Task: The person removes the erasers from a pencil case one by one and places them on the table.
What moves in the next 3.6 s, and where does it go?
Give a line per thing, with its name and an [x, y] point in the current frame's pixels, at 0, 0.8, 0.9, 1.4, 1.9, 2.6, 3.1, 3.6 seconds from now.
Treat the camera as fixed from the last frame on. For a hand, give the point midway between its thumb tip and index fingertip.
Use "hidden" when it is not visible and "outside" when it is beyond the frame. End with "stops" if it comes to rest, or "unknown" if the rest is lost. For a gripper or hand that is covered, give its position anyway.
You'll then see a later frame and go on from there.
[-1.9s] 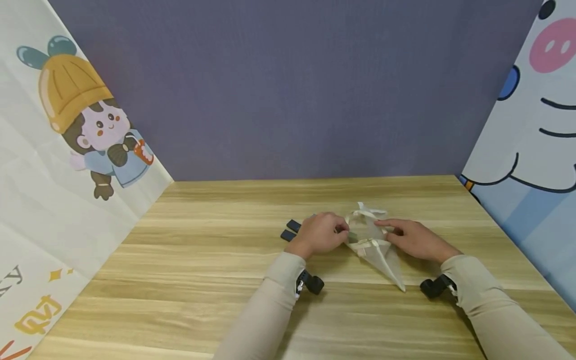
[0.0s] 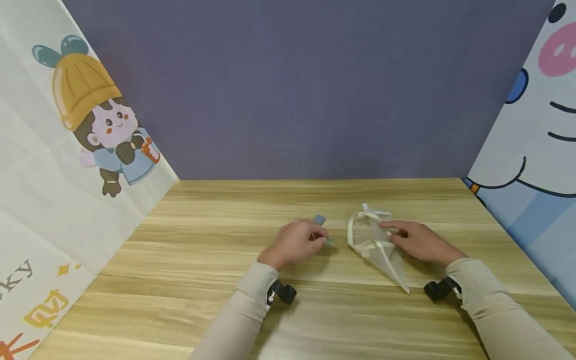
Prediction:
green eraser: [328, 243] [315, 244] [314, 243] [311, 243] [308, 245] stops
left hand: [330, 240] [317, 238] [316, 238] [311, 242] [310, 246] [309, 249] [307, 232] [305, 231]

